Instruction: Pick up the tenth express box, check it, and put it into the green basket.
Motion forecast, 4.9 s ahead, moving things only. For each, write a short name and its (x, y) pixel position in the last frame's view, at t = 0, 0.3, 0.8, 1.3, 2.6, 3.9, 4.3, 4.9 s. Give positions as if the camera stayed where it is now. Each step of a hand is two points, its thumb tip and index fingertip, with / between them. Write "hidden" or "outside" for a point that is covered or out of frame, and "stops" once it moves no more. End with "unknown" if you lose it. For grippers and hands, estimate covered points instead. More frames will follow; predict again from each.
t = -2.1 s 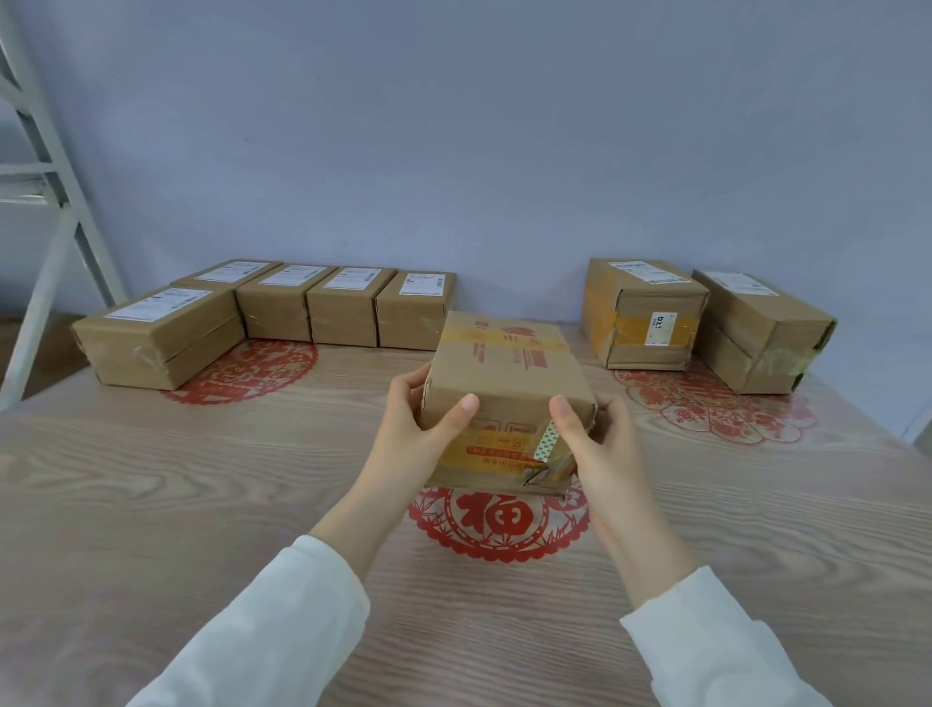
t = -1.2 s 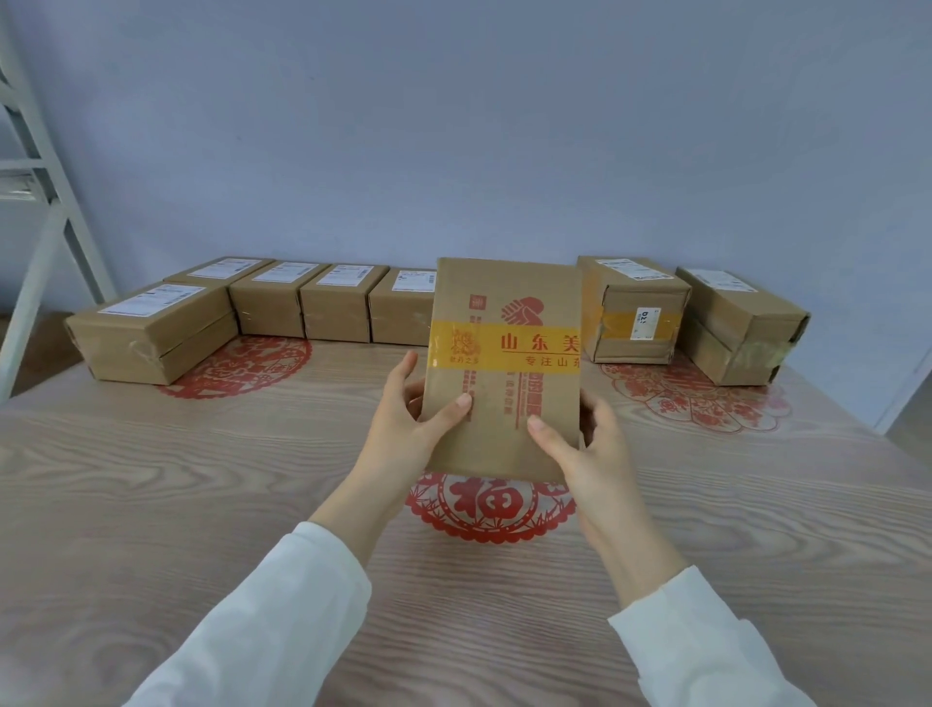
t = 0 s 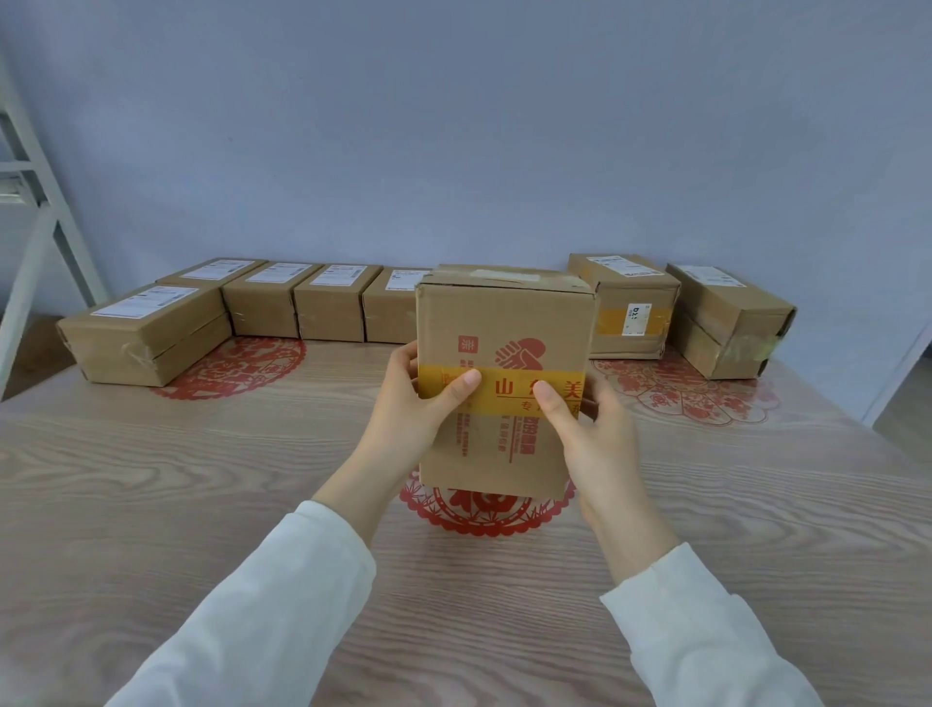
cardboard express box with yellow tape and torn corner: (502, 382) (508, 369) (509, 372) (502, 352) (514, 350) (502, 369) (509, 385) (506, 379)
left hand: (481, 373)/(439, 341) (483, 368)/(436, 326) (456, 334)/(444, 338) (464, 355)/(434, 342) (473, 394)/(444, 347) (469, 381)/(428, 330) (481, 391)/(428, 333) (468, 377)/(438, 351)
right hand: (534, 377)/(558, 358) (538, 370)/(567, 345) (546, 374)/(565, 359) (536, 380)/(550, 357) (551, 390)/(569, 367) (534, 395)/(566, 356) (533, 397)/(570, 378) (536, 390)/(579, 353)

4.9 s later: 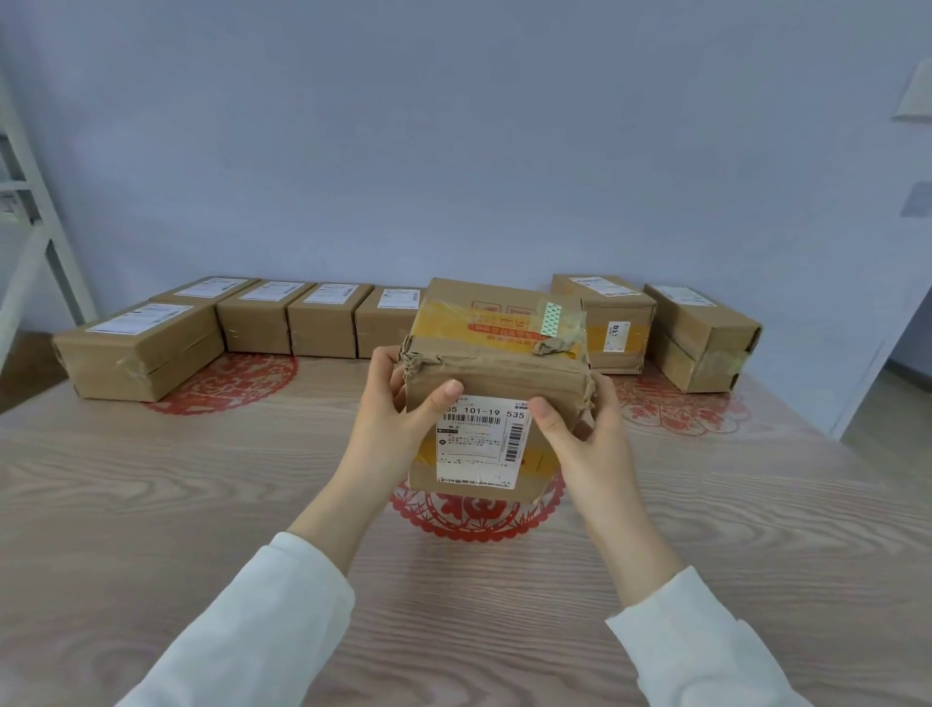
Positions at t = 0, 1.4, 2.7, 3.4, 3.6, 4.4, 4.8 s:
cardboard express box with yellow tape and torn corner: (495, 388) (497, 379) (513, 408) (523, 422) (510, 411) (525, 448) (527, 447)
left hand: (461, 386)/(432, 363) (497, 389)/(424, 362) (510, 434)/(453, 362) (525, 467)/(467, 412) (506, 471)/(466, 398) (511, 496)/(467, 425) (527, 484)/(471, 428)
right hand: (523, 398)/(561, 364) (544, 405)/(564, 378) (516, 439)/(549, 392) (525, 482)/(567, 434) (509, 487)/(558, 425) (520, 490)/(570, 437) (518, 490)/(567, 436)

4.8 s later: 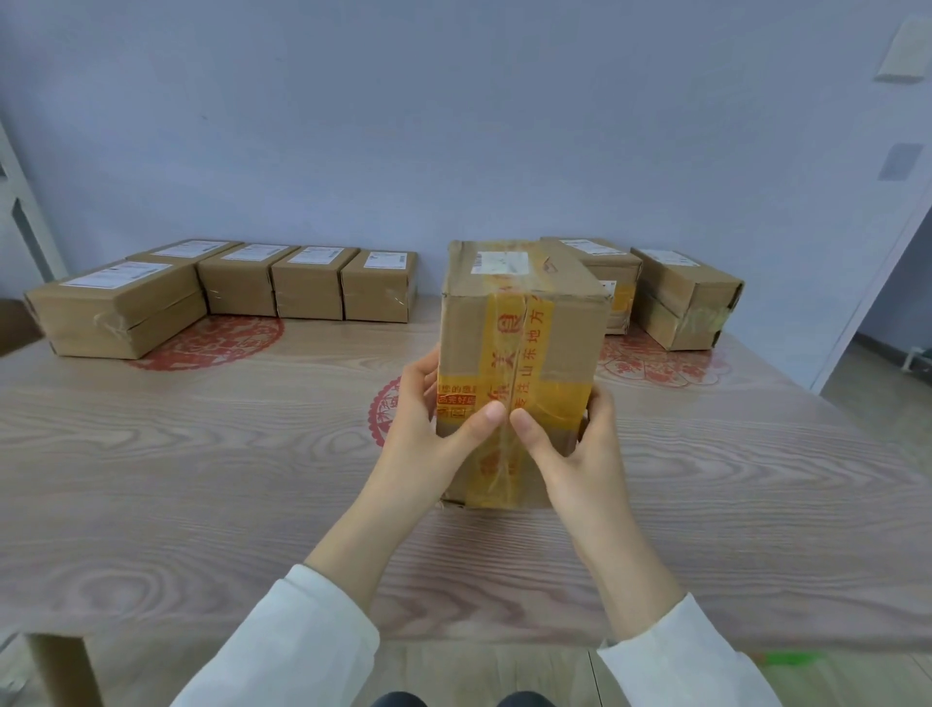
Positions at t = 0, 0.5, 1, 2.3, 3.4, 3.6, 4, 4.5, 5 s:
cardboard express box with yellow tape and torn corner: (515, 372) (522, 359) (514, 357) (519, 386) (516, 355) (510, 372) (514, 378) (530, 378) (529, 392)
left hand: (516, 398)/(461, 357) (497, 396)/(464, 334) (495, 380)/(463, 364) (510, 425)/(455, 332) (503, 421)/(462, 343) (514, 401)/(452, 335) (503, 392)/(462, 358) (523, 399)/(472, 353) (515, 392)/(491, 347)
right hand: (507, 411)/(555, 366) (530, 406)/(556, 363) (522, 406)/(550, 366) (515, 420)/(545, 378) (522, 419)/(560, 380) (514, 430)/(557, 389) (517, 412)/(552, 375) (549, 381)/(570, 351) (530, 382)/(619, 292)

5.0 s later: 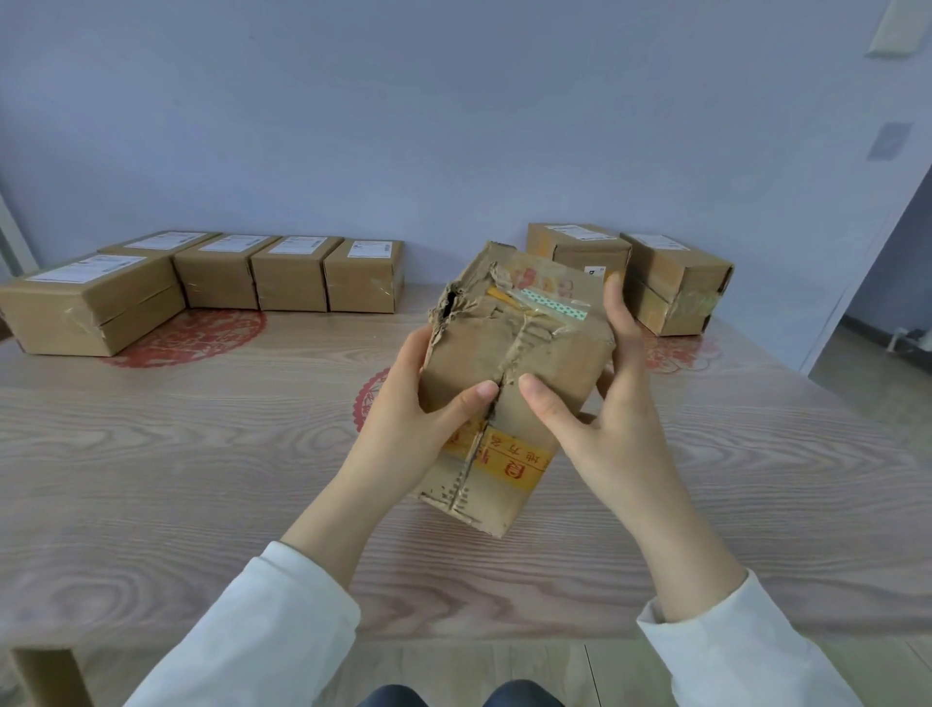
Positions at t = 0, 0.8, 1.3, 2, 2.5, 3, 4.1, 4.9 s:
cardboard express box with yellow tape and torn corner: (513, 382) (520, 364) (506, 359) (506, 335) (504, 315) (506, 325) (508, 302) (513, 359)
left hand: (498, 382)/(473, 336) (429, 371)/(439, 354) (427, 319)/(447, 321) (436, 318)/(423, 317) (447, 300)/(413, 294) (444, 314)/(426, 295) (414, 260)/(425, 317) (438, 337)/(419, 341)
right hand: (513, 371)/(605, 275) (592, 354)/(613, 375) (574, 319)/(583, 320) (561, 321)/(573, 347) (519, 287)/(545, 265) (494, 305)/(503, 285) (586, 280)/(587, 307) (491, 326)/(520, 324)

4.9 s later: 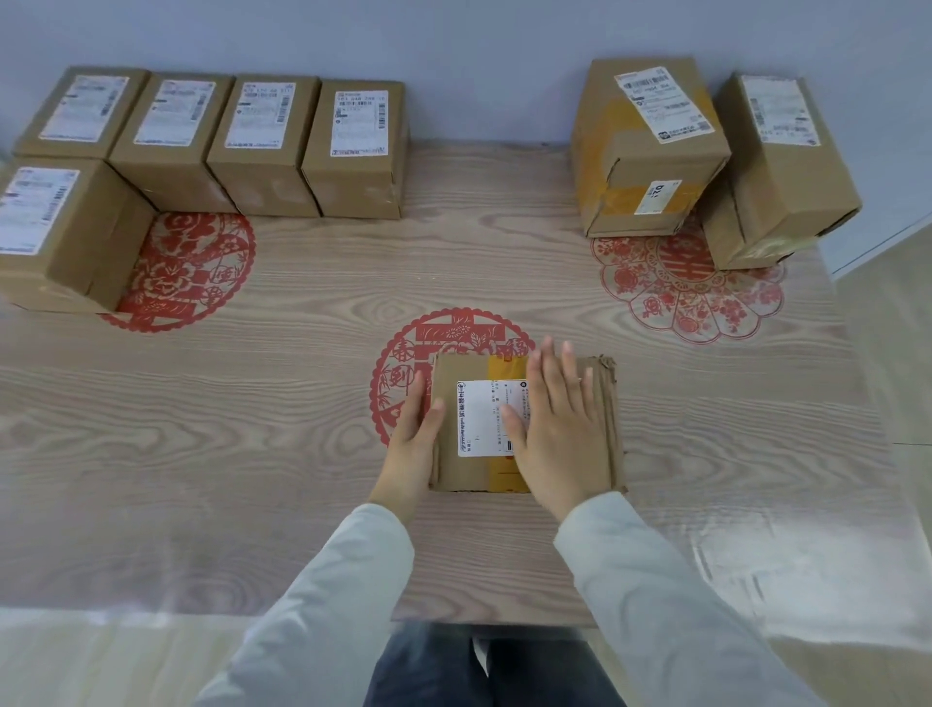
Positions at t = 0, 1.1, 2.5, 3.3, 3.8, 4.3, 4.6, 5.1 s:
cardboard express box with yellow tape and torn corner: (524, 423) (524, 425) (730, 424) outside outside outside outside (924, 407)
left hand: (447, 393)/(428, 364) (441, 362)/(432, 335) (627, 405)/(625, 388) (904, 433)/(888, 397) outside outside outside (901, 418)/(881, 420)
right hand: (504, 396)/(540, 351) (569, 459)/(642, 414) (689, 496)/(704, 465) outside outside outside outside outside

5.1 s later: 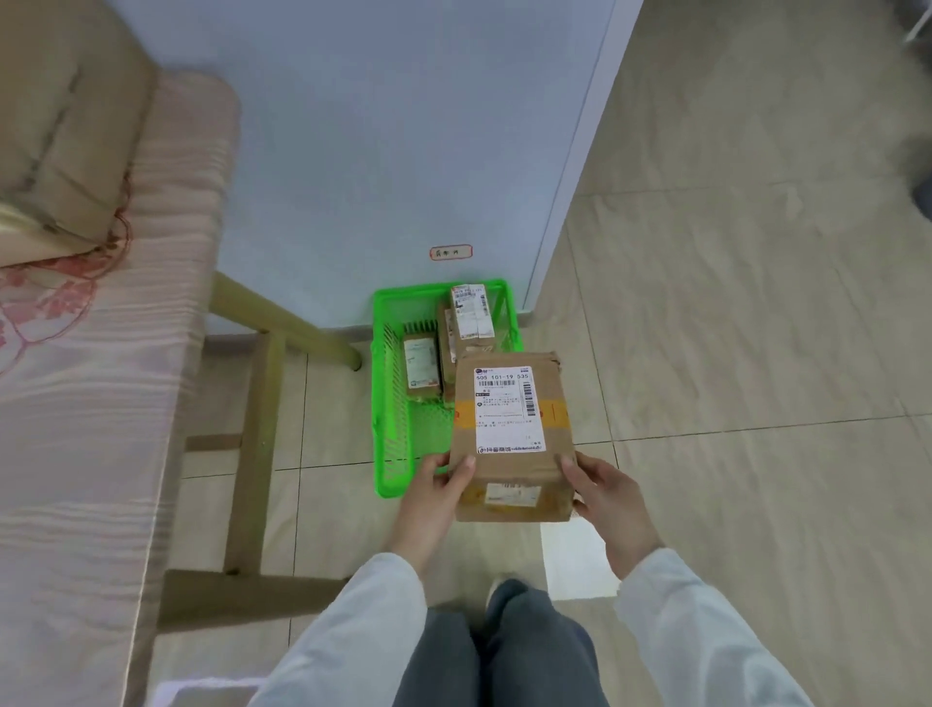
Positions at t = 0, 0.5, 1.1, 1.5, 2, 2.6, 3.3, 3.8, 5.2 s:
cardboard express box with yellow tape and torn corner: (511, 433) (486, 421) (475, 427) (479, 426) (479, 430) (478, 428) (482, 429) stops
left hand: (469, 456)/(462, 458) (461, 446)/(455, 443) (456, 460)/(446, 454) (465, 470)/(451, 457) (465, 472)/(453, 458) (458, 455)/(453, 451) (463, 454)/(458, 453) (462, 455)/(458, 456) (461, 446)/(449, 435)
right hand: (559, 455)/(558, 452) (518, 447)/(517, 442) (502, 457)/(505, 448) (506, 460)/(510, 452) (506, 465)/(513, 456) (500, 442)/(512, 438) (503, 440)/(518, 434) (501, 450)/(518, 442) (493, 446)/(511, 435)

